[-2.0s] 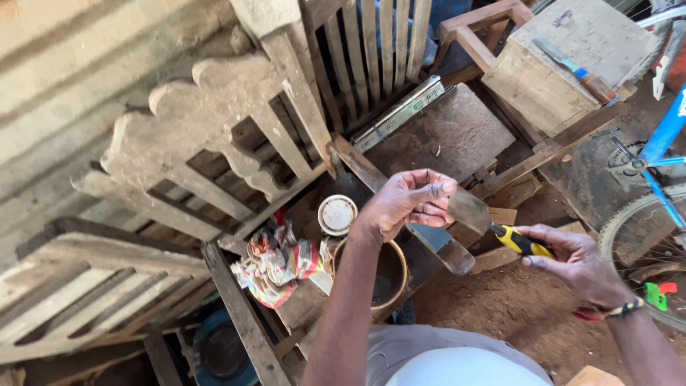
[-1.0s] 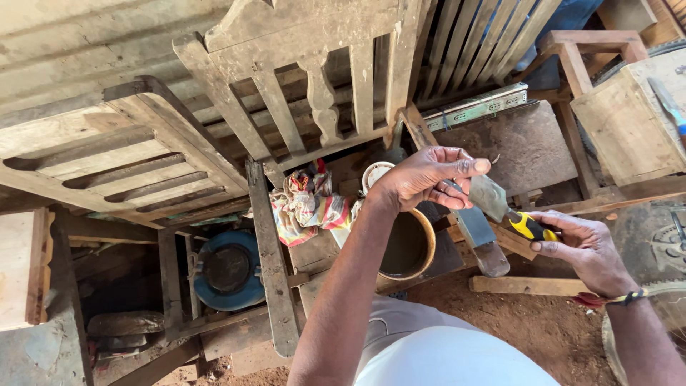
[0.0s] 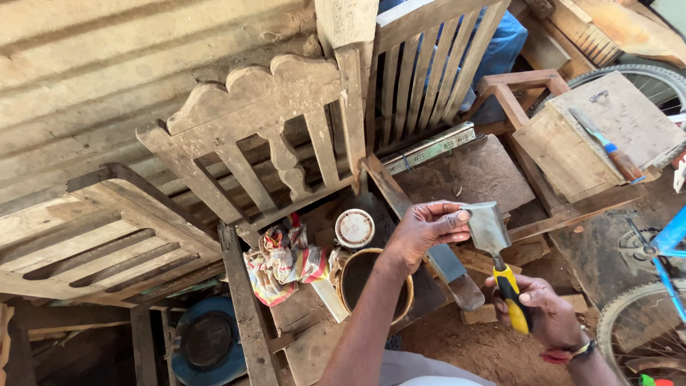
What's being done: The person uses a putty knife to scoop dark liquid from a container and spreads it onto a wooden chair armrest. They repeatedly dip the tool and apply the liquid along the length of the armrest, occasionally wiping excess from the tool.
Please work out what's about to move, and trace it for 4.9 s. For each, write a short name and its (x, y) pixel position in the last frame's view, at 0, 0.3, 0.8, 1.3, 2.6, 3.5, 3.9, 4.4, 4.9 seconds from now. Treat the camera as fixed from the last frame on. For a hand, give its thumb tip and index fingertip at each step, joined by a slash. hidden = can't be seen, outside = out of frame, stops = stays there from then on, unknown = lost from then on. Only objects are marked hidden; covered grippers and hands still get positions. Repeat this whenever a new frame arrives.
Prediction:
wide chisel with yellow-black handle: (501, 269) (504, 267) (507, 263) (505, 261) (499, 259) (515, 282) (519, 275) (526, 274) (530, 265)
blue-grey rectangular sharpening stone: (445, 258) (445, 258) (445, 258) (445, 258) (445, 258) (437, 235) (434, 231) (445, 242) (444, 242)
left hand: (465, 216)/(470, 212) (476, 213)/(479, 205) (481, 212)/(485, 199) (490, 209)/(493, 197) (468, 198)/(468, 191) (457, 242)/(409, 224) (453, 242)/(407, 218) stops
right hand: (530, 298)/(491, 284) (522, 288)/(491, 284) (524, 287)/(494, 281) (525, 284)/(495, 281) (516, 281)/(488, 278) (524, 304)/(510, 296) (531, 297)/(515, 290) (538, 298)/(523, 289) (538, 286)/(525, 280)

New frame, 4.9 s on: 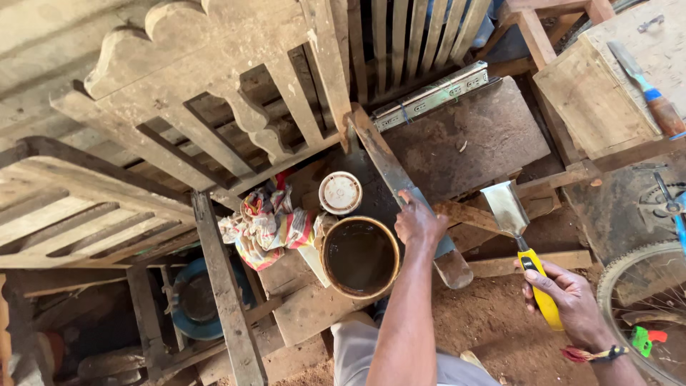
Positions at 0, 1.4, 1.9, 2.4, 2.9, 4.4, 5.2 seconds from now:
wide chisel with yellow-black handle: (524, 250) (532, 211) (532, 213) (535, 275) (517, 311) (499, 241) (515, 253)
blue-grey rectangular sharpening stone: (429, 220) (423, 213) (422, 214) (422, 214) (430, 219) (363, 262) (361, 260)
left hand: (438, 217)/(393, 190) (422, 231)/(434, 232) (419, 235)/(434, 233) (424, 237)/(448, 226) (429, 246)/(444, 238) (370, 248)/(352, 249) (361, 240)/(326, 244)
right hand: (530, 274)/(517, 265) (505, 214)/(502, 210) (505, 214)/(500, 212) (516, 255)/(517, 254) (511, 289)/(509, 292) (492, 247)/(485, 250) (509, 258)/(500, 261)

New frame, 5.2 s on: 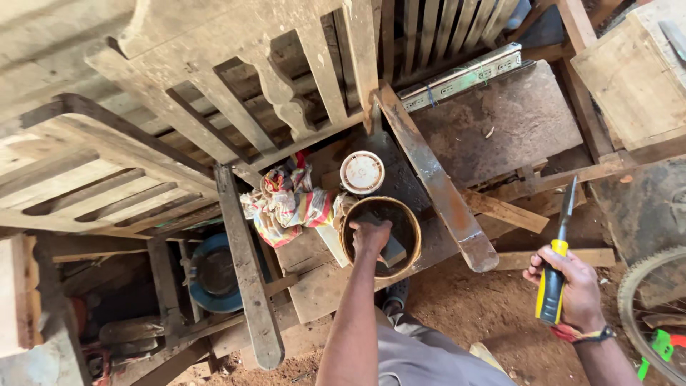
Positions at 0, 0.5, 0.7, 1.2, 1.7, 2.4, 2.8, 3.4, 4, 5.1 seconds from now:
wide chisel with yellow-black handle: (560, 246) (566, 246) (572, 247) (573, 242) (569, 235) (560, 230) (548, 221) (540, 215) (539, 231) (546, 211)
blue-grey rectangular sharpening stone: (387, 244) (422, 229) (451, 209) (457, 204) (461, 197) (457, 184) (447, 185) stops
left hand: (389, 224)/(351, 226) (426, 210)/(375, 207) (455, 199)/(401, 195) (464, 193)/(413, 190) (466, 188)/(417, 179) (459, 184)/(422, 167) (457, 179)/(427, 160) (460, 179)/(432, 155) (480, 191)/(447, 164) (481, 189)/(442, 161)
right hand: (552, 251)/(541, 254) (557, 252)/(548, 255) (563, 253)/(552, 255) (563, 247)/(554, 248) (559, 240)/(550, 241) (551, 238)/(542, 241) (536, 231)/(530, 230) (533, 227)/(526, 227) (533, 247)/(527, 238) (541, 231)/(536, 222)

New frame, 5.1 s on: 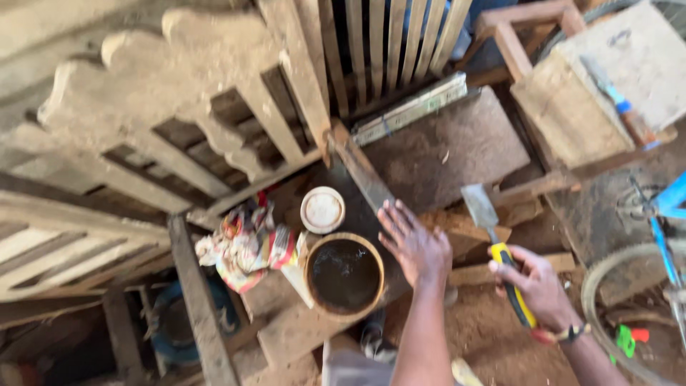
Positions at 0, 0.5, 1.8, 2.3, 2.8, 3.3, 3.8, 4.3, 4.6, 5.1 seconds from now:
wide chisel with yellow-black handle: (497, 248) (469, 295) (450, 280) (444, 251) (432, 236) (440, 228) (444, 231) (455, 250) (475, 306) (455, 280)
left hand: (435, 230)/(395, 203) (431, 248)/(425, 240) (431, 278)/(427, 254) (419, 245)/(419, 226) (409, 231)/(411, 210) (417, 223)/(417, 207) (422, 232)/(423, 218) (428, 250)/(436, 236) (442, 301)/(448, 287) (425, 278)/(424, 257)
right hand: (494, 269)/(490, 258) (473, 321)/(471, 291) (478, 307)/(472, 289) (472, 270)/(468, 259) (463, 258)/(459, 249) (462, 248)/(459, 238) (467, 249)/(461, 241) (476, 270)/(472, 258) (500, 334)/(493, 319) (479, 312)/(470, 290)

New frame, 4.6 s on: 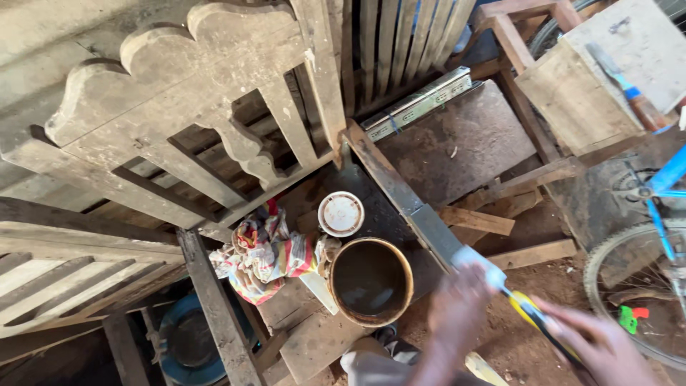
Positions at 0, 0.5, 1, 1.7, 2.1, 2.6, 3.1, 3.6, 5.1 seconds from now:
wide chisel with yellow-black handle: (513, 297) (492, 273) (473, 251) (506, 292) (475, 237) (479, 231) (485, 230) (487, 238) (516, 308)
left hand: (477, 295)/(480, 280) (457, 274)/(452, 252) (443, 244)/(446, 222) (478, 276)/(470, 259) (454, 232)/(452, 218) (455, 221)/(456, 204) (457, 227)/(460, 210) (453, 242)/(455, 224) (483, 297)/(479, 277)
right hand: (546, 323)/(533, 309) (525, 304)/(510, 282) (504, 270)/(495, 257) (534, 314)/(521, 296) (504, 259)/(497, 248) (508, 246)/(500, 236) (515, 247)/(506, 236) (519, 259)/(509, 246) (542, 323)/(529, 303)

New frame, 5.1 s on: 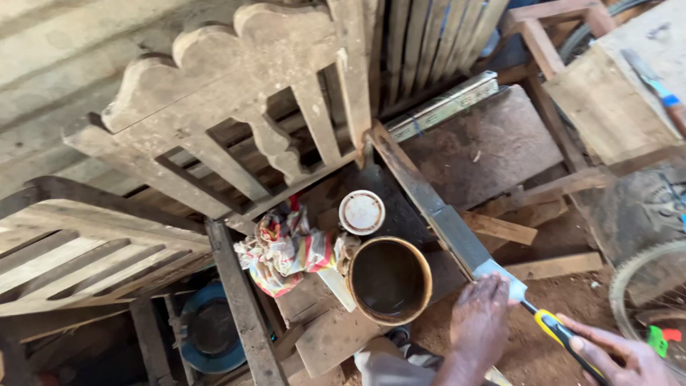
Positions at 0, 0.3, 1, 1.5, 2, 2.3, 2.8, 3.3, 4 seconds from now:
wide chisel with yellow-black handle: (539, 314) (497, 247) (499, 286) (481, 266) (482, 254) (525, 310) (528, 312) (504, 294) (519, 320)
left hand: (505, 301)/(501, 281) (471, 238)/(470, 222) (462, 289)/(464, 258) (452, 262)/(450, 240) (453, 250)/(451, 230) (499, 301)/(488, 275) (490, 310)/(492, 285) (468, 298)/(471, 276) (479, 320)/(476, 292)
right hand: (565, 332)/(552, 311) (530, 268)/(521, 255) (531, 310)/(522, 302) (512, 283)/(499, 274) (514, 271)/(502, 259) (551, 326)/(536, 302) (556, 336)/(543, 315) (539, 323)/(524, 301) (553, 338)/(537, 315)

